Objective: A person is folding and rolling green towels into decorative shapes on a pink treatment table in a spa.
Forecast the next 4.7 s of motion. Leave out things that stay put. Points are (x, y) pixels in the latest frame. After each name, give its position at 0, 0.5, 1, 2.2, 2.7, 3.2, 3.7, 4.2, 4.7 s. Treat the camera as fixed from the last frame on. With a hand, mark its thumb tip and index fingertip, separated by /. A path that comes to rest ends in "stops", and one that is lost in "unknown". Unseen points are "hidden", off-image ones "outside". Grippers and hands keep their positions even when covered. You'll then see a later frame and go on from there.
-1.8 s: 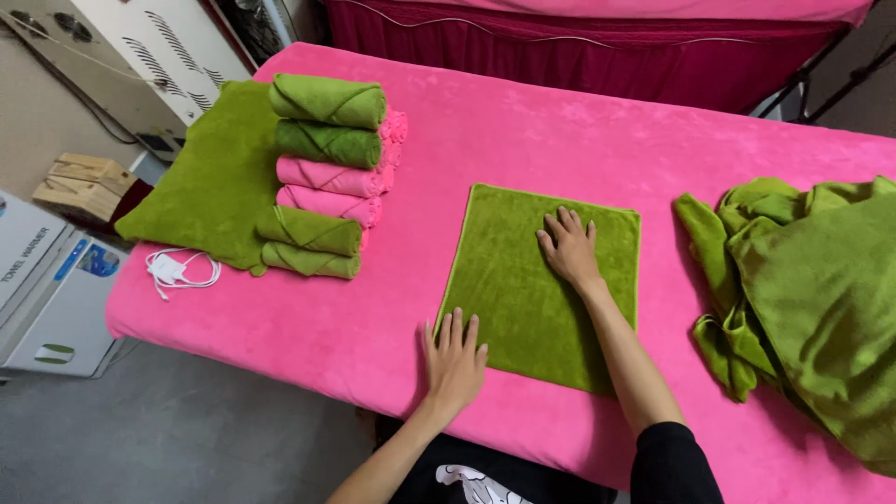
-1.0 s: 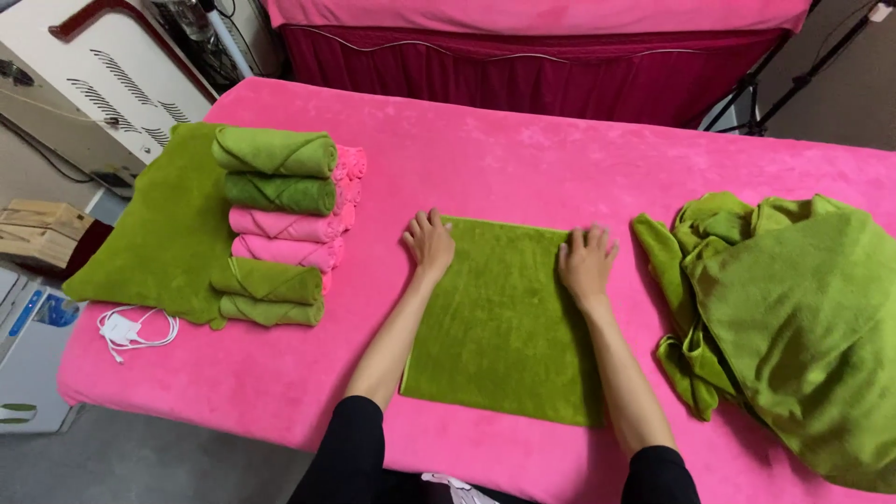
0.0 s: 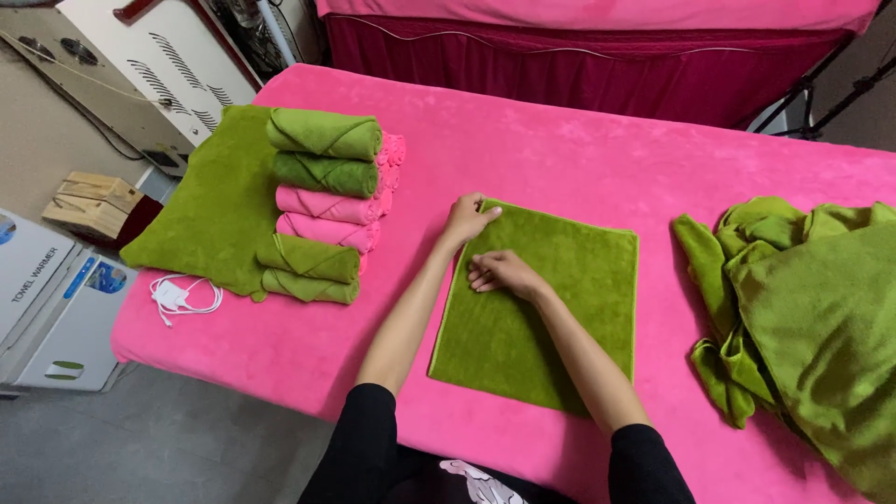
left hand: (498, 210)/(491, 204) (511, 208)/(500, 201) (517, 215)/(509, 210) (557, 323)/(569, 324) (559, 329)/(571, 330) (490, 332)/(484, 320) (500, 332)/(496, 312) (537, 316)/(522, 317) (517, 332)/(501, 316)
right hand: (472, 256)/(467, 268) (458, 267)/(452, 279) (526, 236)/(519, 245) (607, 221)/(596, 212) (609, 220)/(600, 210) (584, 217)/(586, 207) (583, 239)/(580, 225) stops

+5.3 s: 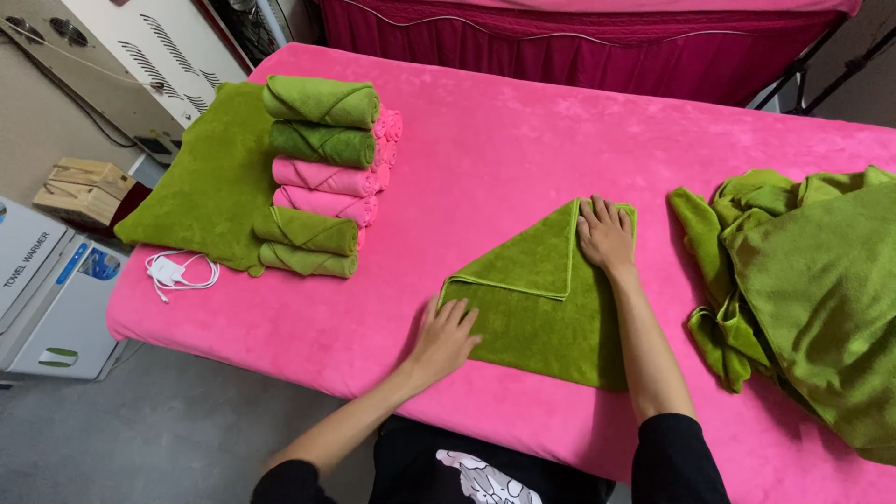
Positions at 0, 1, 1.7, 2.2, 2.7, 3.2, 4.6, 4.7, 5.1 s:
green square hand towel: (540, 294) (540, 294) (540, 294) (546, 292) (549, 296) (549, 292) (552, 292) (553, 292) (564, 289)
left hand: (487, 340)/(486, 311) (583, 299)/(573, 263) (490, 288)/(491, 263) (469, 286)/(471, 281) (463, 285)/(464, 283) (453, 283)/(452, 282) (617, 352)/(626, 336) (609, 310)/(618, 298) (640, 265)/(649, 248)
right hand: (578, 217)/(580, 201) (585, 213)/(585, 201) (571, 217)/(583, 201) (493, 278)/(485, 251) (588, 202)/(594, 188) (629, 193)/(627, 180) (626, 369)/(612, 352) (634, 357)/(621, 340) (654, 365)/(648, 345)

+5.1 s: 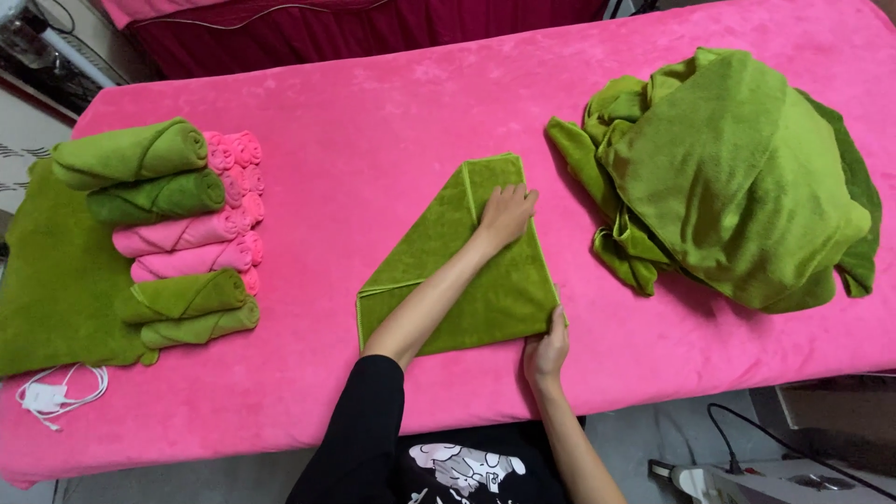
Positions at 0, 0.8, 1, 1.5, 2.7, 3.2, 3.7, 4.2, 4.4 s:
green square hand towel: (465, 263) (455, 263) (450, 268) (432, 268) (439, 263) (435, 261) (427, 259) stops
left hand: (531, 212)/(533, 194) (507, 257)/(509, 237) (487, 286)/(489, 261) (440, 364)/(439, 331) (410, 229)/(404, 218) (408, 228)/(401, 221) (395, 298)/(400, 281) (435, 365)/(422, 327) (436, 362)/(425, 322)
right hand: (562, 307)/(554, 288) (551, 292)/(557, 263) (539, 286)/(548, 256) (482, 241)/(504, 217) (449, 210)/(468, 190) (445, 235)/(449, 199) (415, 292)/(409, 251) (417, 292)/(412, 250) (422, 293)/(417, 252)

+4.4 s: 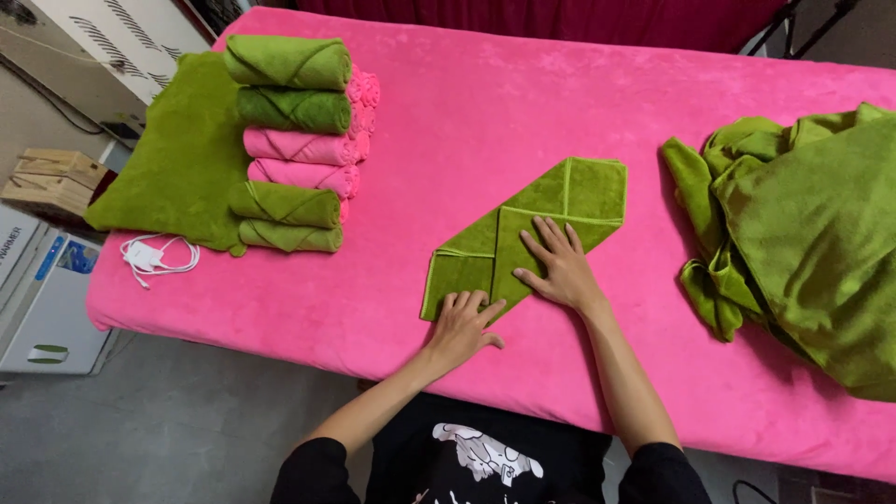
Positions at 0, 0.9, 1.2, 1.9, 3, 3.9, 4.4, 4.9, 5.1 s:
green square hand towel: (525, 245) (521, 249) (522, 249) (510, 255) (538, 247) (541, 231) (547, 235) stops
left hand: (505, 343)/(504, 303) (481, 326)/(491, 318) (489, 327)/(493, 318) (429, 292)/(433, 287) (596, 163)/(593, 146) (538, 338)/(540, 314) (544, 355)/(546, 341) (554, 389)/(550, 368) (514, 301)/(524, 287)
right hand: (513, 273)/(518, 233) (561, 267)/(550, 244) (558, 264)/(550, 249) (517, 290)/(514, 278) (573, 226)/(569, 238) (571, 241)/(580, 225) (581, 266)/(588, 237) (581, 276)/(590, 252) (581, 235)/(590, 221)

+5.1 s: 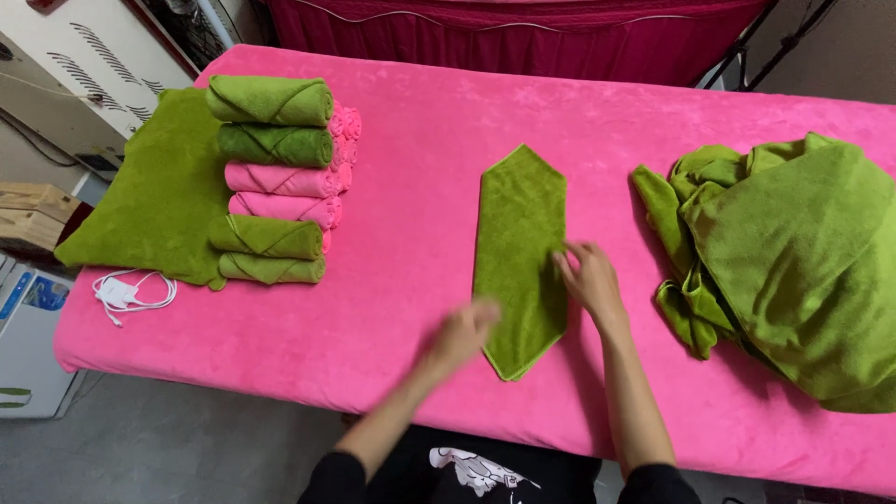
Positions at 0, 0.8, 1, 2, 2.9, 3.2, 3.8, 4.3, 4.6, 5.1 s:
left hand: (489, 323)/(498, 309) (483, 232)/(483, 204) (480, 238)/(481, 202) (500, 193)/(495, 160) (519, 175)/(536, 154) (527, 198)/(520, 177) (508, 192)/(499, 172) (500, 204)/(489, 168) stops
right hand: (552, 257)/(560, 243) (505, 220)/(537, 200) (504, 218)/(534, 198) (569, 174)/(574, 158) (562, 178)/(568, 159) (531, 195)/(541, 175) (536, 190)/(548, 171) (504, 172)/(523, 157) (499, 152)/(522, 137) (504, 142)/(521, 129)

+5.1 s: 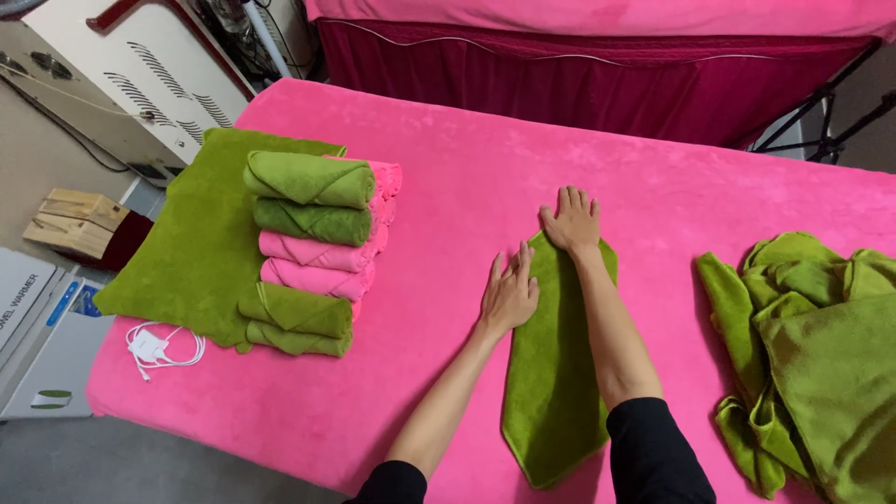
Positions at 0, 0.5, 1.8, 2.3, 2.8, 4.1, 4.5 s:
left hand: (535, 281)/(526, 239) (567, 282)/(564, 248) (556, 402)/(559, 367) (514, 461)/(544, 436) (529, 483)/(543, 467) (544, 484)/(563, 478) (549, 470)/(563, 436)
right hand: (539, 204)/(560, 188) (570, 280)/(584, 260) (581, 406)/(604, 376) (593, 485)/(588, 440) (569, 485)/(564, 466) (568, 486)/(563, 478) (570, 477)/(572, 476)

